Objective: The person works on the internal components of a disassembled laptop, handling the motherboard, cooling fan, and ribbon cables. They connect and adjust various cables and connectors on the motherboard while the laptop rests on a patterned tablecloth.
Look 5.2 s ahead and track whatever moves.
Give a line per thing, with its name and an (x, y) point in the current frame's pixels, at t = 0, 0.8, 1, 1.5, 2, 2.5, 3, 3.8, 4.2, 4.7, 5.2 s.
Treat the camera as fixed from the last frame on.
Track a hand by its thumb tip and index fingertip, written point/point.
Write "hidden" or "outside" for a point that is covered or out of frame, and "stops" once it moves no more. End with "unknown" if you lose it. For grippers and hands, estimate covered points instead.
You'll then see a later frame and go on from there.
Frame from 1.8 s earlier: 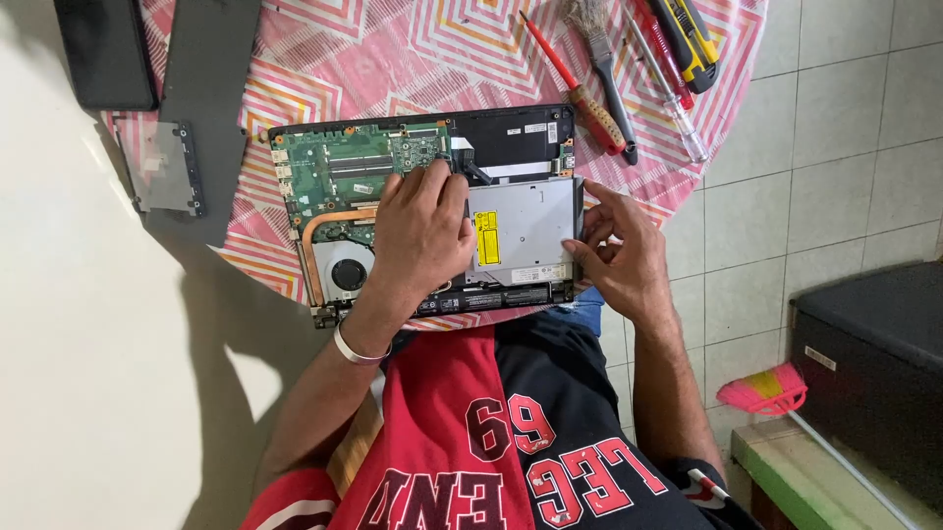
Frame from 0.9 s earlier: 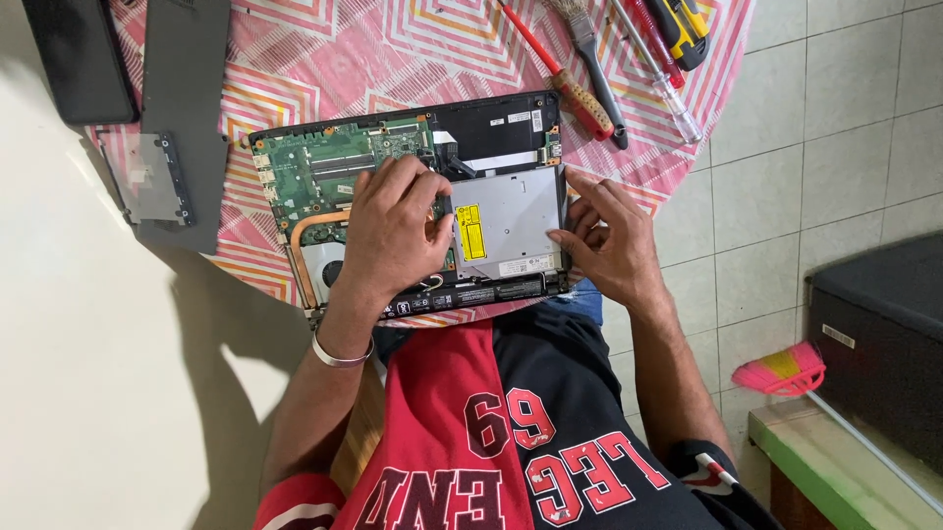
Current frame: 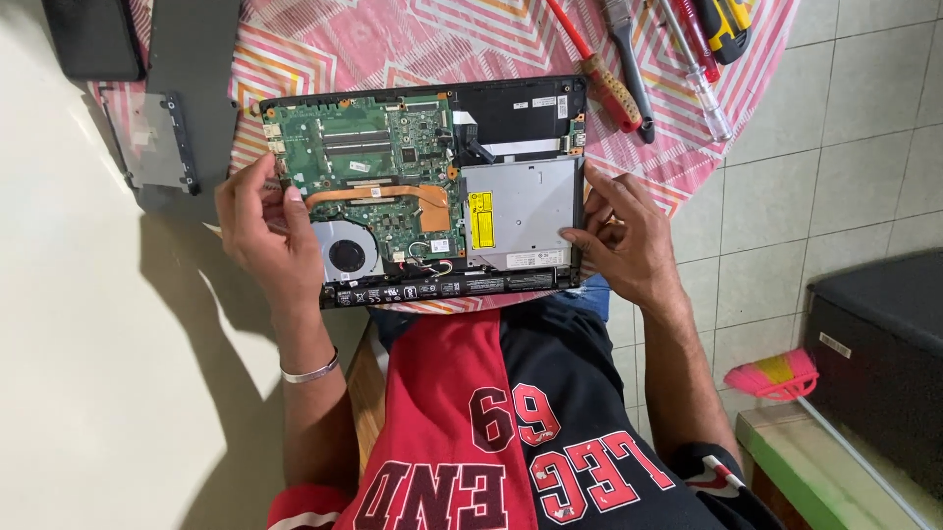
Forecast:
silver optical drive with yellow label: (520, 215) (519, 217) (519, 216) (537, 215) (520, 216) (511, 219) (514, 214) (510, 214) (511, 216) (503, 216) (490, 215)
left hand: (285, 189)/(271, 158) (288, 186)/(267, 157) (291, 186)/(268, 157) (289, 186)/(267, 159) (301, 185)/(266, 158) (285, 193)/(262, 165) (280, 191)/(261, 163) (284, 189)/(262, 164) (282, 190)/(260, 163) (267, 195)/(255, 168) (250, 200)/(242, 172)
right hand: (570, 229)/(593, 166) (528, 252)/(585, 137) (515, 266)/(533, 162) (542, 254)/(560, 166) (523, 258)/(538, 169) (534, 257)/(556, 164) (523, 252)/(564, 159) (506, 258)/(537, 165) (511, 255)/(526, 174) (481, 267)/(517, 165) (470, 259)/(472, 170)

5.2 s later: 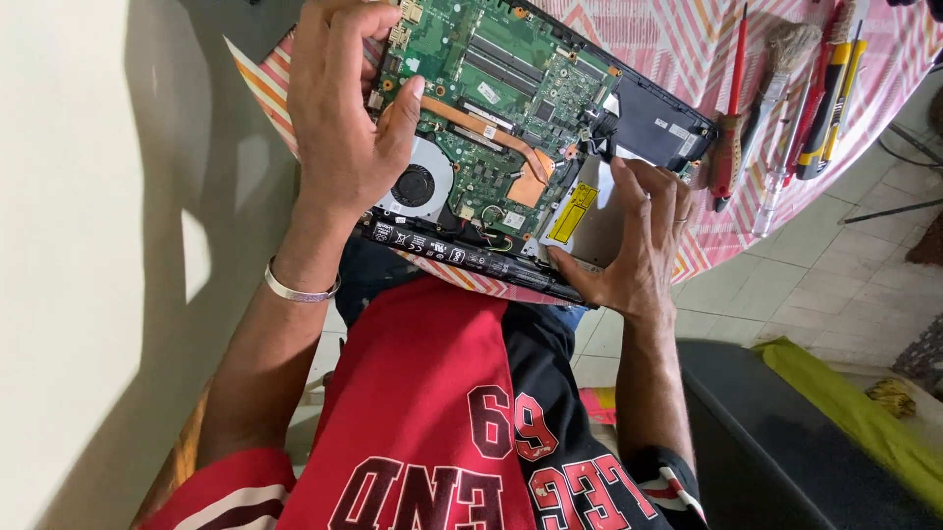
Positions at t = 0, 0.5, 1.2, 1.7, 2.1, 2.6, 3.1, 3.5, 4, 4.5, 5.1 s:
silver optical drive with yellow label: (604, 218) (600, 215) (589, 210) (586, 208) (592, 202) (588, 196) (586, 195) (586, 196) (600, 220) stops
left hand: (418, 74)/(398, 23) (412, 63)/(391, 19) (400, 51)/(388, 12) (399, 52)/(386, 8) (398, 44)/(385, 2) (400, 40)/outside (400, 36)/outside (407, 42)/(388, 1) (543, 174)/(564, 158) (562, 163)/(567, 160) (567, 182)/(571, 163)
right hand: (550, 249)/(615, 165) (552, 247)/(611, 167) (546, 246)/(605, 163) (539, 237)/(600, 147) (596, 228)/(664, 169) (535, 230)/(593, 156) (533, 231)/(594, 154) (535, 232)/(592, 154) (575, 256)/(684, 195) (585, 264)/(690, 202) (591, 265)/(690, 215)

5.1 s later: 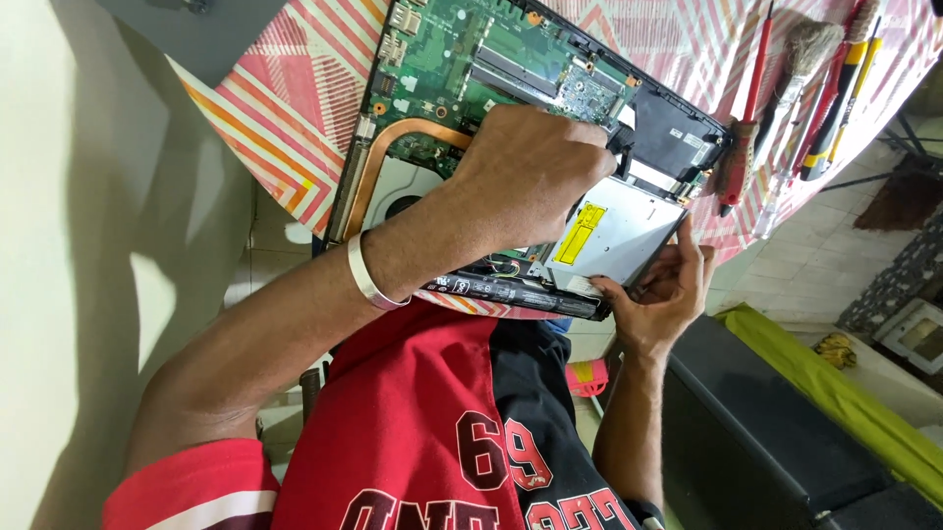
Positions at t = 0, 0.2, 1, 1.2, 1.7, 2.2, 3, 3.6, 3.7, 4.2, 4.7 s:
silver optical drive with yellow label: (613, 240) (612, 241) (611, 243) (603, 239) (597, 237) (597, 234) (614, 240) (607, 239) (601, 237) (599, 241) (580, 235)
left hand: (579, 204)/(585, 186) (579, 206)/(586, 187) (561, 190)/(570, 186) (566, 184)/(587, 176) (601, 211)/(623, 191) (408, 140)/(417, 87) (403, 145)/(390, 86) (399, 146)/(374, 83) (400, 147)/(370, 82) (382, 143)/(352, 79) (392, 144)/(359, 79)
right hand: (595, 281)/(696, 225) (592, 281)/(697, 225) (598, 288)/(690, 229) (593, 285)/(685, 227) (620, 293)/(699, 247) (619, 280)/(702, 234) (668, 295)/(701, 253) (660, 296)/(701, 252) (653, 287)/(699, 253) (675, 289)/(690, 250) (650, 276)/(668, 253)

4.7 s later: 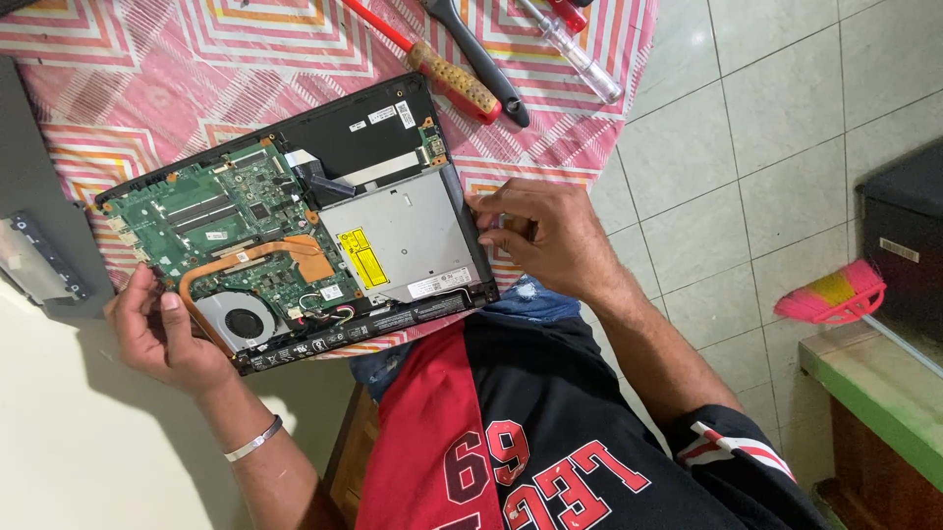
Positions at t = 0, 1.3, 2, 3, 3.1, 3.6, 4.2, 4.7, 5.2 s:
black ribbon cable with SATA connector: (332, 185) (332, 185) (332, 185) (332, 185) (332, 185) (310, 194) (301, 206) (297, 203) (317, 188)
left hand: (167, 297)/(141, 272) (400, 285)/(362, 218) (278, 294)/(243, 252) (206, 331)/(199, 321) (207, 326)/(201, 319) (204, 320)/(202, 322) (193, 321)/(195, 319) (209, 282)/(222, 269) (288, 191)/(297, 194)
right hand: (481, 235)/(472, 204) (474, 239)/(465, 209) (464, 245)/(463, 199) (395, 213)/(372, 191) (350, 237)/(319, 205) (321, 217)/(286, 218) (321, 211)/(286, 215) (364, 207)/(349, 195) (360, 183)/(340, 180)

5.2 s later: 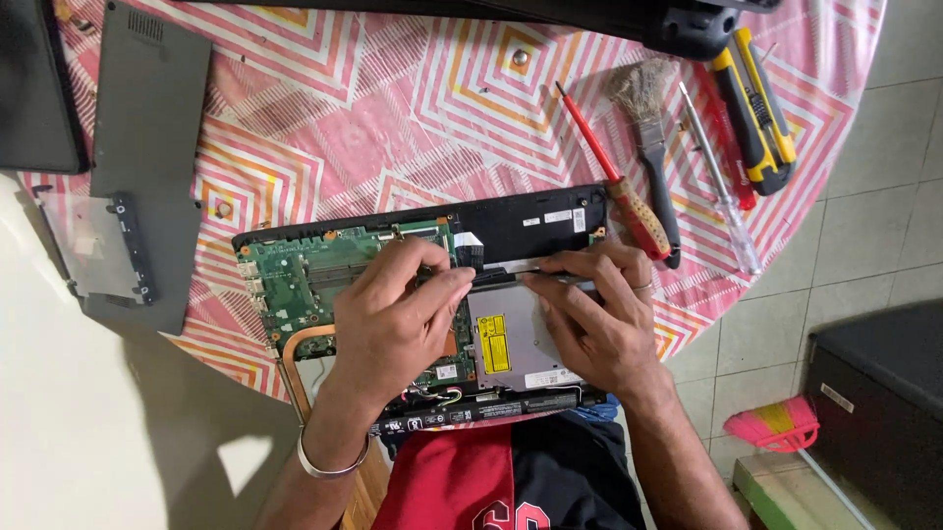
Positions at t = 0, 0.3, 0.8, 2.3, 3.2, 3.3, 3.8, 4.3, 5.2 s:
black ribbon cable with SATA connector: (492, 277) (488, 269) (481, 268) (478, 282) (474, 280) (472, 280) (476, 279) (479, 275) (480, 268)
left hand: (462, 271)/(466, 275) (438, 255)/(470, 267) (446, 264)/(456, 271) (468, 291)/(451, 280) (464, 290)/(445, 284) (463, 293)/(446, 279) (444, 268)/(449, 279) (467, 271)/(459, 272) (429, 263)/(458, 267)
right hand: (547, 290)/(528, 281) (536, 285)/(511, 271) (536, 276)/(505, 272) (537, 283)/(499, 280) (490, 282)/(490, 259) (490, 277)/(488, 265) (485, 279)/(492, 263) (500, 271)/(509, 285) (514, 258)/(500, 272)

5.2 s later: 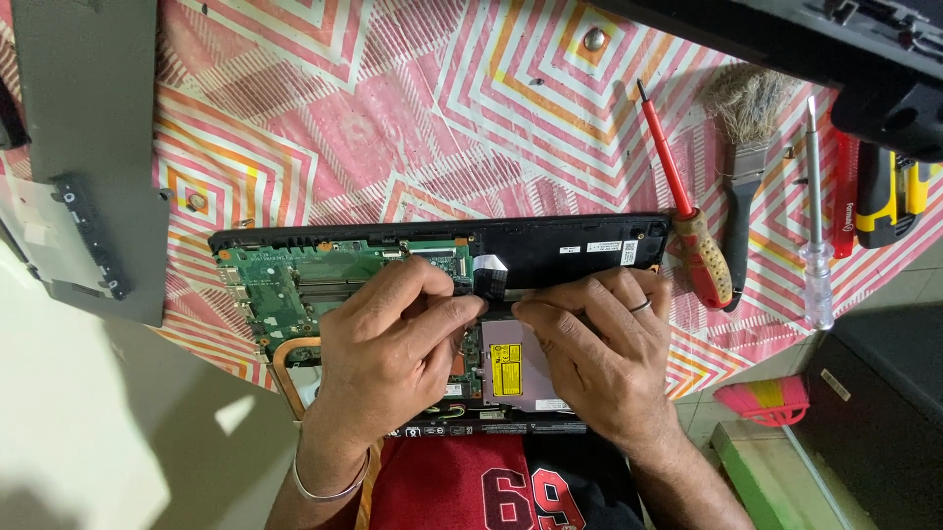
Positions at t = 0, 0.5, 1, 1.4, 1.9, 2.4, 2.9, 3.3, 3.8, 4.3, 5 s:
black ribbon cable with SATA connector: (498, 308) (500, 307) (499, 307) (500, 304) (500, 308) (499, 310) (513, 308) (507, 296) (502, 319) (501, 329) (509, 336)
left hand: (438, 293)/(473, 305) (452, 289)/(476, 304) (441, 296)/(475, 311) (451, 307)/(480, 296) (456, 300)/(472, 302) (466, 303)/(479, 304) (423, 306)/(491, 306) (486, 303)/(476, 282) (443, 312)/(465, 277) (465, 388)/(481, 367) (442, 375)/(450, 358)
right hand: (540, 304)/(521, 315) (532, 312)/(517, 305) (532, 314)/(519, 311) (536, 310)/(518, 307) (535, 315)/(526, 308) (537, 319)/(521, 312) (601, 321)/(579, 302) (598, 316)/(573, 289) (555, 326)/(522, 289) (520, 332)/(512, 306) (543, 339)/(531, 321)

